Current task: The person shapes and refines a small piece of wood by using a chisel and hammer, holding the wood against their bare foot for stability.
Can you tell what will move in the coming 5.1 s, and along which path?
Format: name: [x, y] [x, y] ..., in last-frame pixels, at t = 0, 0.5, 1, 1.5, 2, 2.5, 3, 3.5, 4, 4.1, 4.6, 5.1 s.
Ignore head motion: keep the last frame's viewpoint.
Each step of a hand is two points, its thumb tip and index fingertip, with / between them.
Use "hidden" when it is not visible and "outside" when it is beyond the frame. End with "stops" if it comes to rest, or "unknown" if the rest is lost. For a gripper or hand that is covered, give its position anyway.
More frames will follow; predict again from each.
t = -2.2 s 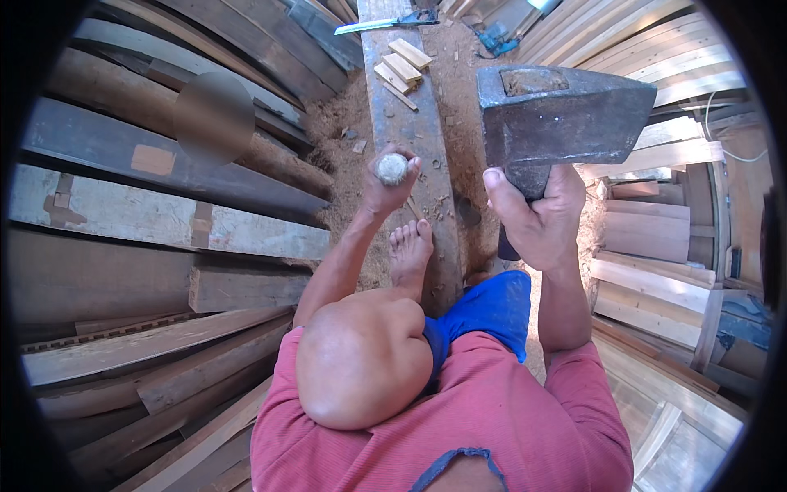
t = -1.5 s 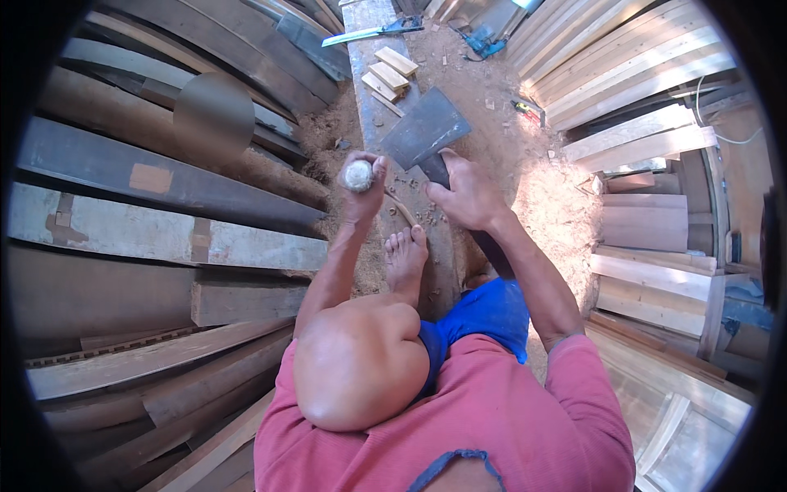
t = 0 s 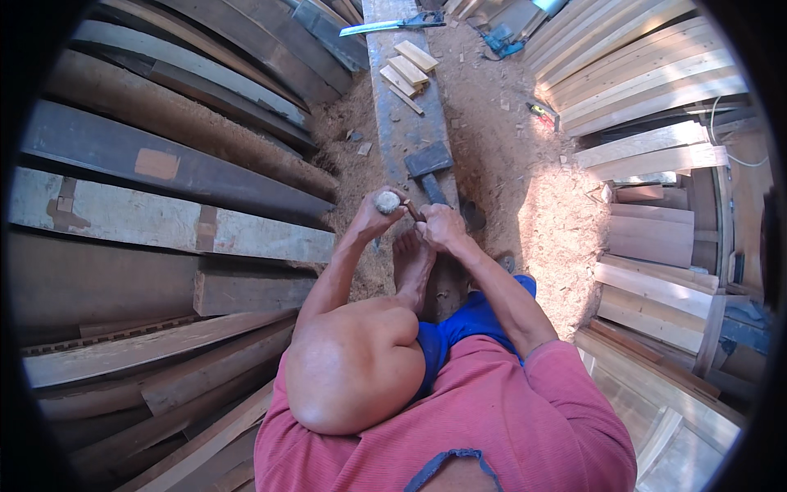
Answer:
dark axe-headed hammer: [433, 184] [433, 184] [432, 188] [448, 171] [529, 147] [460, 166] [429, 187] [427, 198] stops
black-handled chisel: [387, 203] [388, 202] [366, 169] [386, 163] [394, 169] [400, 172] [400, 200] [462, 220] [458, 223] [455, 225] [463, 209] [478, 209]
small thin wooden stick: [416, 214] [406, 213] [411, 219] [411, 219] [411, 219] [411, 219] [410, 220] [408, 221] [419, 213] [419, 209] [443, 206] [444, 200]
left hand: [403, 212]/[403, 202] [399, 208]/[394, 196] [392, 159]/[385, 155] [410, 155]/[403, 156] [417, 160]/[409, 164] [424, 167]/[416, 164] [421, 186]/[413, 177] [401, 211]/[393, 198] [408, 202]/[397, 200] [412, 199]/[400, 196] [440, 218]/[449, 220] [420, 190]/[431, 201]
right hand: [419, 227]/[425, 219] [415, 221]/[420, 217] [434, 212]/[449, 193] [451, 210]/[460, 195] [484, 171]/[497, 142] [460, 191]/[471, 174] [426, 212]/[443, 204] [456, 204]/[450, 208] [439, 217]/[441, 214] [435, 218]/[435, 210] [445, 205]/[449, 208] [463, 201]/[464, 206]

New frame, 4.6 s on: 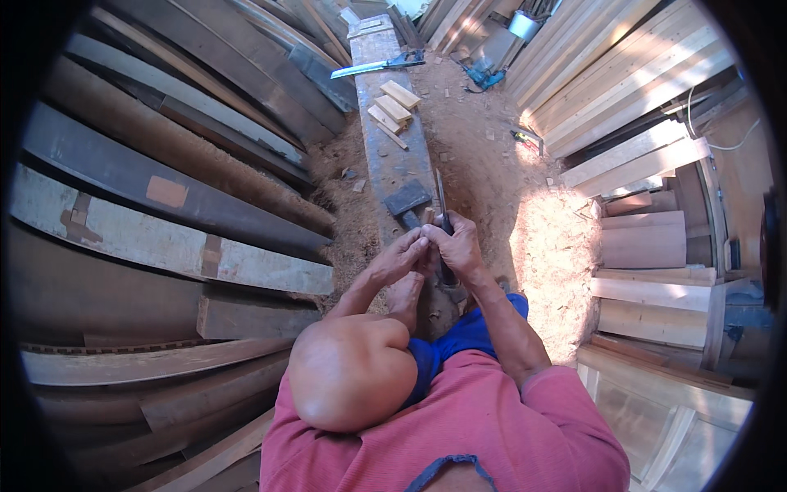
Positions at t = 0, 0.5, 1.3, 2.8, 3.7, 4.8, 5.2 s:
black-handled chisel: [445, 229] [459, 227] [457, 222] [563, 185] [413, 309] [363, 374] [355, 405]
small thin wooden stick: [427, 228] [427, 222] [428, 213] [359, 228] [347, 267] [318, 322] [313, 328]
left hand: [425, 239]/[435, 242] [406, 215]/[417, 225] [412, 222]/[426, 241] [350, 220]/[361, 229] [333, 281]/[360, 291] [311, 336]/[336, 346] [309, 356]/[335, 343]
right hand: [428, 226]/[432, 229] [444, 222]/[446, 226] [450, 198]/[442, 192] [582, 150]/[574, 140] [403, 269]/[391, 270] [338, 337]/[334, 341] [328, 380]/[328, 387]

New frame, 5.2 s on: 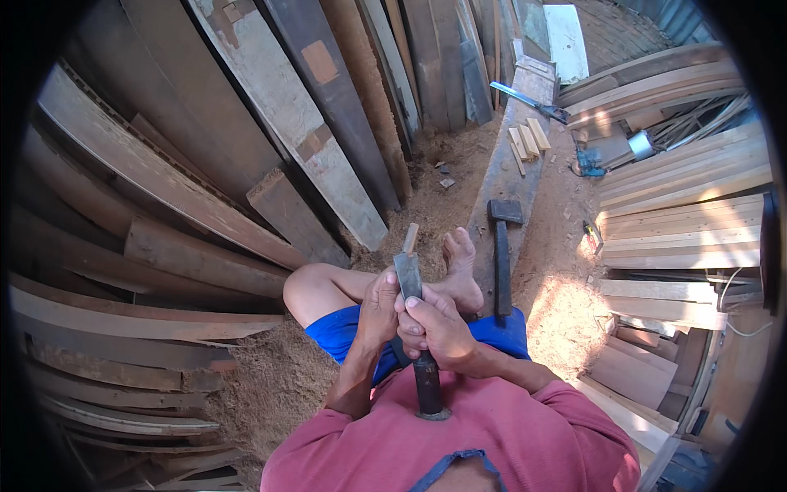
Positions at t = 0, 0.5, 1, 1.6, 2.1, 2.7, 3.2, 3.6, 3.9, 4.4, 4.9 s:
black-handled chisel: [418, 335] [461, 279] [438, 304] [418, 334] [484, 312] [430, 330] [455, 276] [431, 302] [420, 328] [407, 323] [489, 323]
small thin wooden stick: [407, 248] [427, 285] [410, 240] [401, 240] [382, 292] [407, 262] [419, 278] [408, 236] [414, 239] [400, 225] [405, 329]
left hand: [387, 270]/[413, 275] [411, 285]/[430, 314] [396, 249]/[416, 267] [383, 260]/[407, 272] [367, 299]/[390, 314] [389, 282]/[406, 292] [402, 274]/[425, 298] [393, 248]/[411, 263] [392, 271]/[399, 287] [384, 241]/[402, 250] [391, 340]/[393, 350]
right hand: [408, 297]/[402, 305] [443, 259]/[437, 256] [443, 252]/[431, 253] [407, 298]/[399, 309] [495, 258]/[486, 263] [423, 291]/[413, 298] [433, 251]/[429, 251] [432, 253]/[419, 251] [411, 287]/[404, 294] [400, 273]/[392, 284] [508, 274]/[496, 285]

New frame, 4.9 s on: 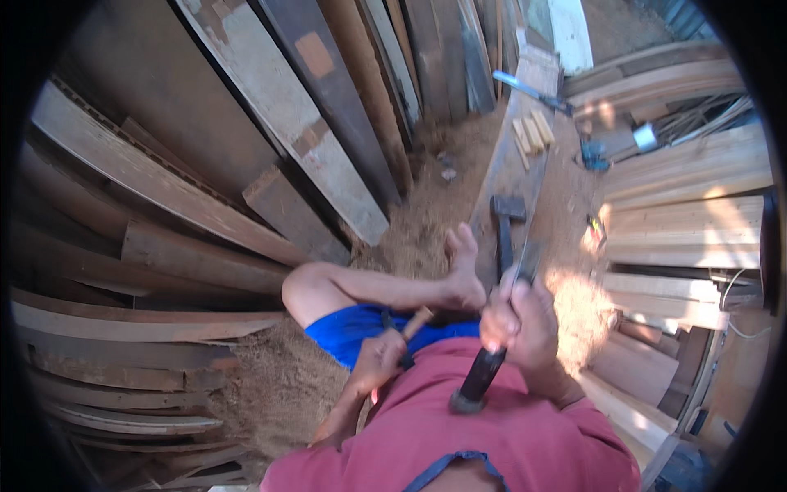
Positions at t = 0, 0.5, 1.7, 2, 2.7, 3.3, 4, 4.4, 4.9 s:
black-handled chisel: [499, 330] [413, 331] [423, 334] [431, 333] [419, 320] [528, 279] [511, 314] [510, 308] [515, 297]
small thin wooden stick: [412, 327] [407, 233] [426, 231] [424, 236] [412, 228] [471, 252] [484, 285] stops
left hand: [397, 339]/[398, 348] [388, 252]/[401, 259] [403, 245]/[415, 263] [401, 264]/[421, 272] [397, 254]/[417, 263] [466, 250]/[478, 258] [483, 283]/[490, 295] stops
right hand: [522, 280]/[509, 290] [403, 285]/[394, 292] [413, 289]/[404, 295] [425, 294]/[413, 302] [423, 316]/[406, 306] [525, 299]/[542, 257] [527, 329]/[516, 308] [518, 314]/[508, 298] [524, 314]/[517, 293]

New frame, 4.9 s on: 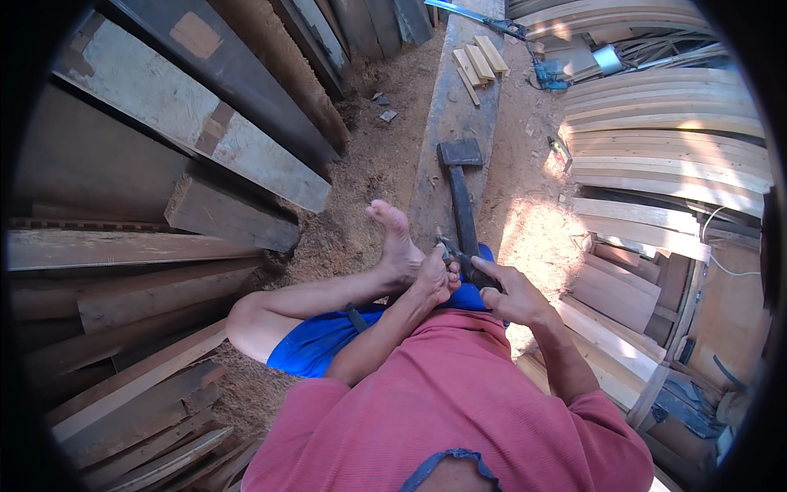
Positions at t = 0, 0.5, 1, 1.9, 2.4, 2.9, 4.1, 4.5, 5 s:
black-handled chisel: [475, 271] [478, 270] [469, 273] [481, 216] [416, 315] [389, 376] [365, 371] [459, 356] [424, 282]
small thin wooden stick: [441, 242] [442, 248] [443, 253] [401, 255] [357, 225] [354, 249] [333, 234] [366, 321] [378, 290]
left hand: [438, 243]/[451, 257] [446, 246]/[457, 260] [444, 251]/[456, 266] [410, 273]/[427, 276] [344, 240]/[371, 244] [330, 277]/[352, 286] [318, 259]/[344, 266] [363, 331]/[372, 337] [352, 294]/[385, 308]
right hand: [488, 292]/[477, 263] [495, 276]/[483, 261] [479, 282]/[471, 263] [470, 235]/[468, 208] [421, 273]/[392, 257] [371, 340]/[360, 348] [344, 332]/[337, 340] [460, 306]/[446, 311] [395, 259]/[393, 256]

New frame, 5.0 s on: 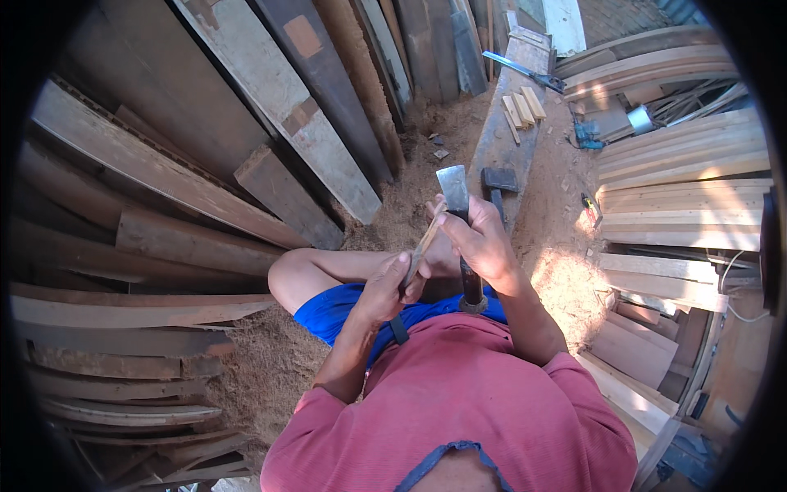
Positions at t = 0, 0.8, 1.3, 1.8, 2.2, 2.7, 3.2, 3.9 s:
black-handled chisel: [464, 241] [439, 300] [460, 251] [403, 306] [432, 299] [401, 301] [462, 277] [417, 310]
small thin wooden stick: [423, 247] [409, 269] [425, 251] [395, 209] [411, 258] [394, 201] [380, 252] [408, 221]
left hand: [399, 251]/[424, 272] [393, 271]/[402, 292] [412, 258]/[420, 271] [382, 222]/[400, 227] [400, 286]/[403, 296] [378, 218]/[395, 217] [374, 264]/[387, 274] [392, 265]/[411, 272]
right hand: [443, 216]/[441, 216] [443, 259]/[433, 269] [436, 228]/[438, 224] [397, 256]/[385, 261] [450, 253]/[439, 261] [390, 251]/[380, 259] [468, 229]/[455, 227] [413, 270]/[401, 277]

